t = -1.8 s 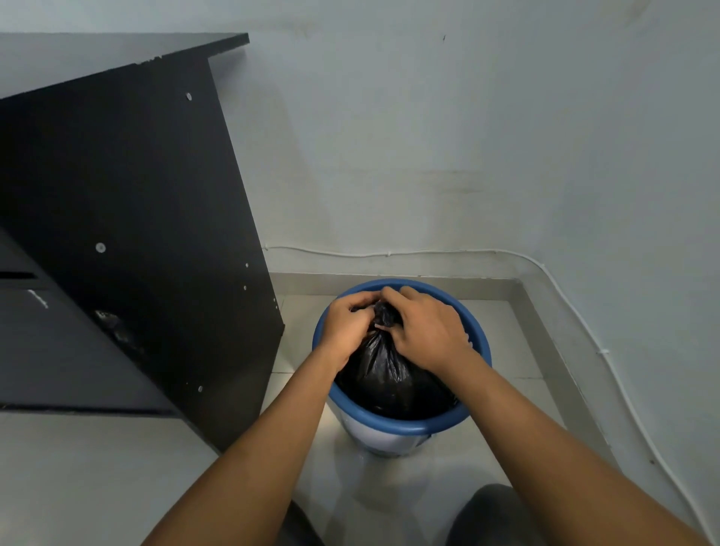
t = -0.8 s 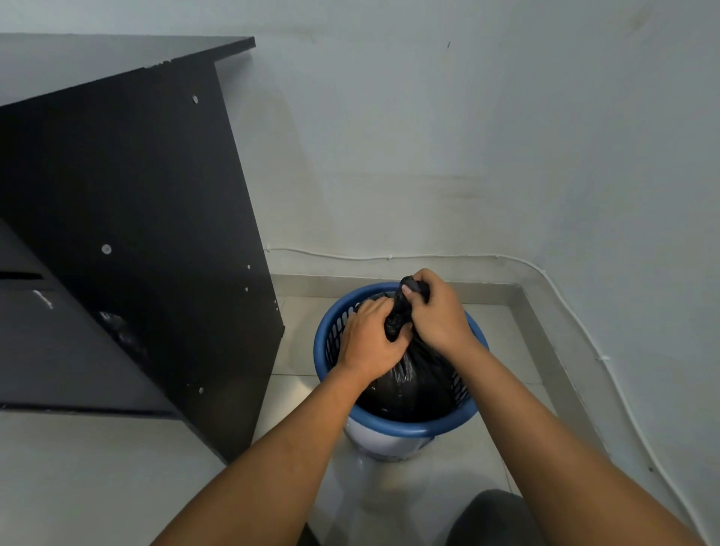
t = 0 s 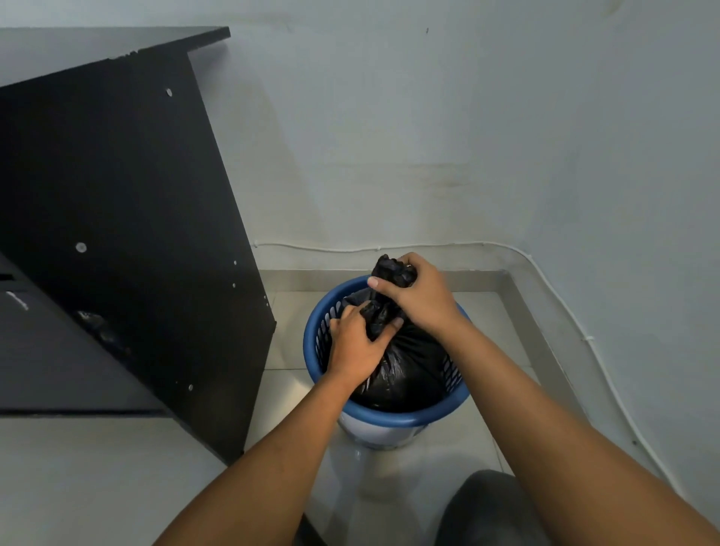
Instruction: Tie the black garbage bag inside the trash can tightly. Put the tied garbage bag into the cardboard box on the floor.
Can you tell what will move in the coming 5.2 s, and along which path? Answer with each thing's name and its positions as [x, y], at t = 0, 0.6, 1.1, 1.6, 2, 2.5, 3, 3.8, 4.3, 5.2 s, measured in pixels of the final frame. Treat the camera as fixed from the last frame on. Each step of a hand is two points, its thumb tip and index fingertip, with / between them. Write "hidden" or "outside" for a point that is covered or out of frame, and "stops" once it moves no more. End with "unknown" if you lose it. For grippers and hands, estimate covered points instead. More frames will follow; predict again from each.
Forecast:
filled black garbage bag: [399, 366] [386, 366] [369, 362] [381, 348] [394, 326] [388, 343] [405, 319] [423, 310] [396, 290] [372, 246]
left hand: [399, 314]/[389, 304] [354, 311]/[362, 312] [314, 336]/[308, 334] [318, 350]/[306, 335] [322, 350]/[309, 338] [318, 353]/[305, 338] [323, 347]/[309, 339] [328, 337]/[315, 344] [295, 271]/[335, 284] [267, 232]/[270, 257]
right hand: [369, 278]/[389, 272] [389, 321]/[388, 302] [366, 348]/[381, 324] [403, 301]/[403, 311] [419, 249]/[426, 267] [419, 327]/[425, 330] [442, 260]/[456, 275] [459, 217]/[476, 235] [423, 174]/[448, 195] [398, 95]/[454, 75]

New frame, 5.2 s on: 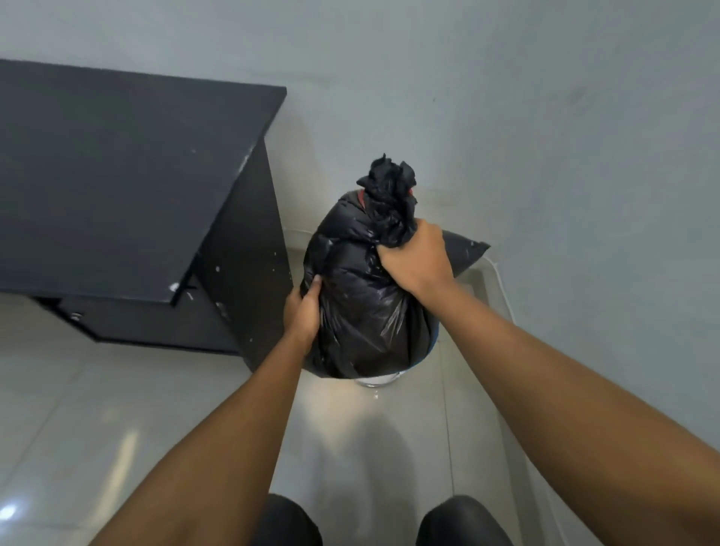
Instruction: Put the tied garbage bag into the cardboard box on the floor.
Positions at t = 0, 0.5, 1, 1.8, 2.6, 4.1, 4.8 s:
filled black garbage bag: [369, 293] [338, 303] outside hidden hidden outside outside
left hand: [318, 273]/[315, 279] [216, 255]/[235, 287] outside unknown
right hand: [386, 239]/[404, 251] [369, 122]/[413, 142] unknown

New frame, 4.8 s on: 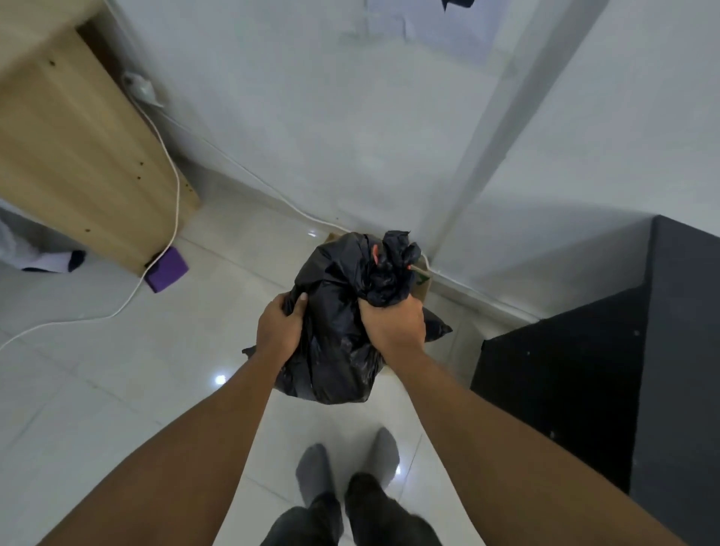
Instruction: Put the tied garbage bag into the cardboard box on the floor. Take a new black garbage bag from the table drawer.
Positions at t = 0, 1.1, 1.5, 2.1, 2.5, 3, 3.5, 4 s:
filled black garbage bag: [338, 319] [356, 295] [352, 296] [364, 296] stops
left hand: [304, 292]/[300, 296] [340, 281]/[333, 274] [334, 282]/[328, 275] [337, 298]/[330, 286] [365, 344]/[354, 318] outside/[459, 488] outside outside
right hand: [364, 287]/[373, 289] [365, 289]/[371, 297] [359, 296]/[374, 293] [371, 306]/[400, 287] [411, 361]/[451, 332] outside/[619, 545] outside unknown

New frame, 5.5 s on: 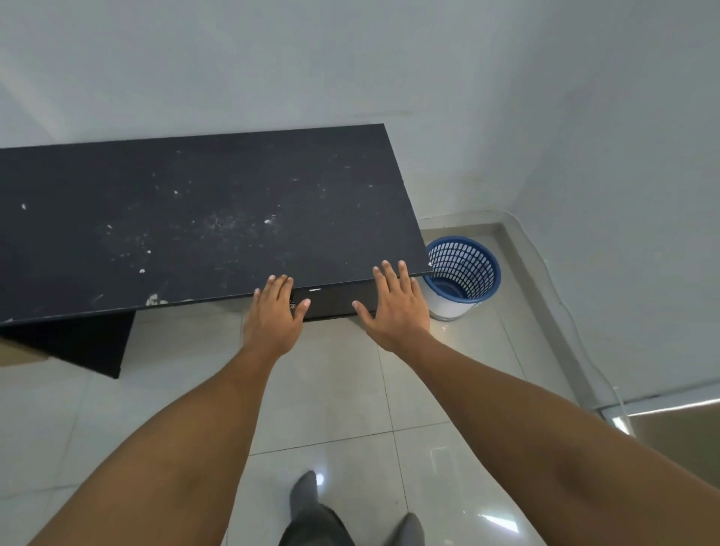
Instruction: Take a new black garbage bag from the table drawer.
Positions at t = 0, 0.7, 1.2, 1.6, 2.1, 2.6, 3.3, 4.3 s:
black desk drawer: hidden hidden [333, 280] [333, 280] [333, 280] [336, 281] [334, 270] [333, 311]
left hand: [304, 297]/[286, 275] [317, 283]/[301, 263] [312, 288]/[302, 267] [315, 289]/[305, 270] [321, 298]/[319, 287] [341, 289]/[333, 277] [339, 270]/[333, 269] [339, 319]/[327, 328]
right hand: [356, 298]/[378, 263] [353, 283]/[369, 253] [347, 282]/[358, 255] [350, 283]/[360, 261] [352, 283]/[360, 261] stops

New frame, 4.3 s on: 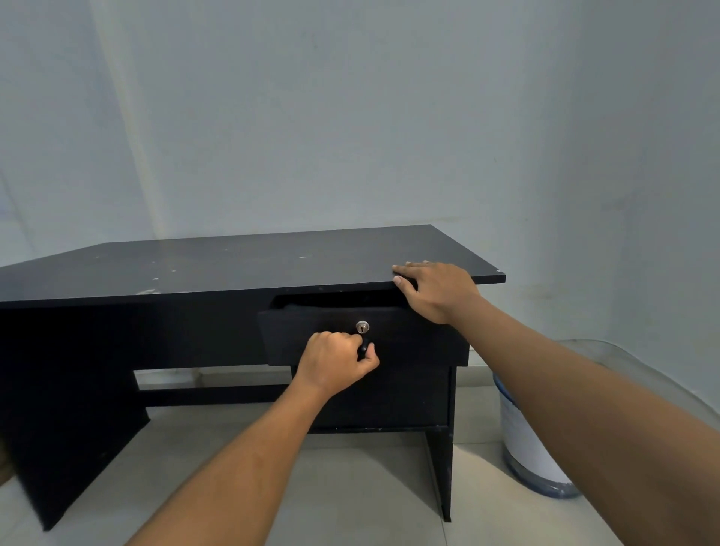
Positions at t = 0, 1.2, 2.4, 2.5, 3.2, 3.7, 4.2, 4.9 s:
empty black garbage bag: hidden [317, 308] [335, 299] [337, 298] [357, 272] [358, 249] [399, 212] [388, 252]
black desk drawer: [362, 335] [361, 339] [360, 340] [360, 341] [361, 341] [362, 340] [364, 312] [365, 313]
left hand: [369, 341]/[351, 360] [367, 345]/[349, 363] [367, 344]/[350, 363] [367, 345]/[349, 365] [367, 347]/[347, 366] [366, 346]/[345, 363] [373, 315]/[357, 331] [374, 299]/[366, 293]
right hand: [397, 275]/[394, 264] [386, 302]/[393, 308] [377, 313]/[398, 302] [382, 297]/[401, 292] [406, 262]/[414, 257] [395, 274]/[422, 250] [466, 227]/[470, 213] [438, 256]/[438, 247]

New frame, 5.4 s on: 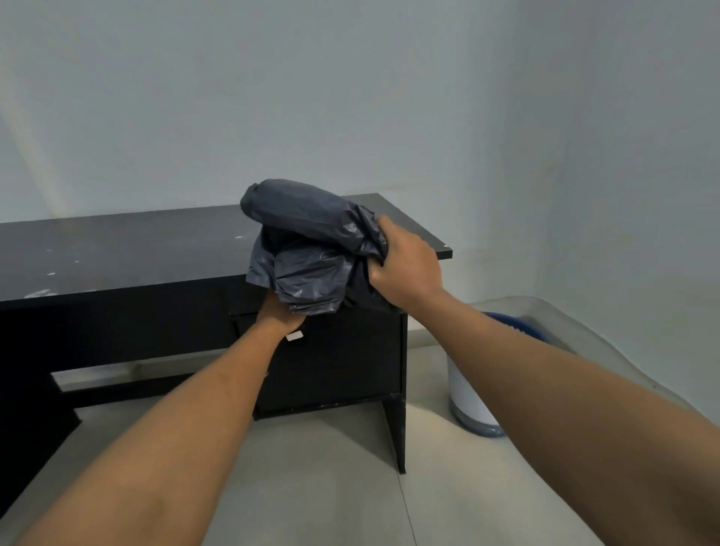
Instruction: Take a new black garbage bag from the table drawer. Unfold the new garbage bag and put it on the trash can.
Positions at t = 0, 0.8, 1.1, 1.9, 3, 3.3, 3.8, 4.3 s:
empty black garbage bag: [318, 248] [317, 116] [420, 74] [650, 32] [584, 142] [605, 155] [625, 159] [624, 126]
left hand: [292, 281]/[292, 278] [302, 153]/[339, 172] [393, 106]/[418, 131] outside/[614, 73] [563, 133]/[527, 157] [552, 154]/[513, 154] [575, 110]/[536, 156] [569, 100]/[539, 124]
right hand: [372, 252]/[374, 236] [382, 117]/[399, 103] [503, 53]/[501, 58] [701, 47]/[684, 38] [618, 116]/[611, 124] [627, 107]/[631, 122] [637, 98]/[629, 138] [627, 92]/[640, 92]

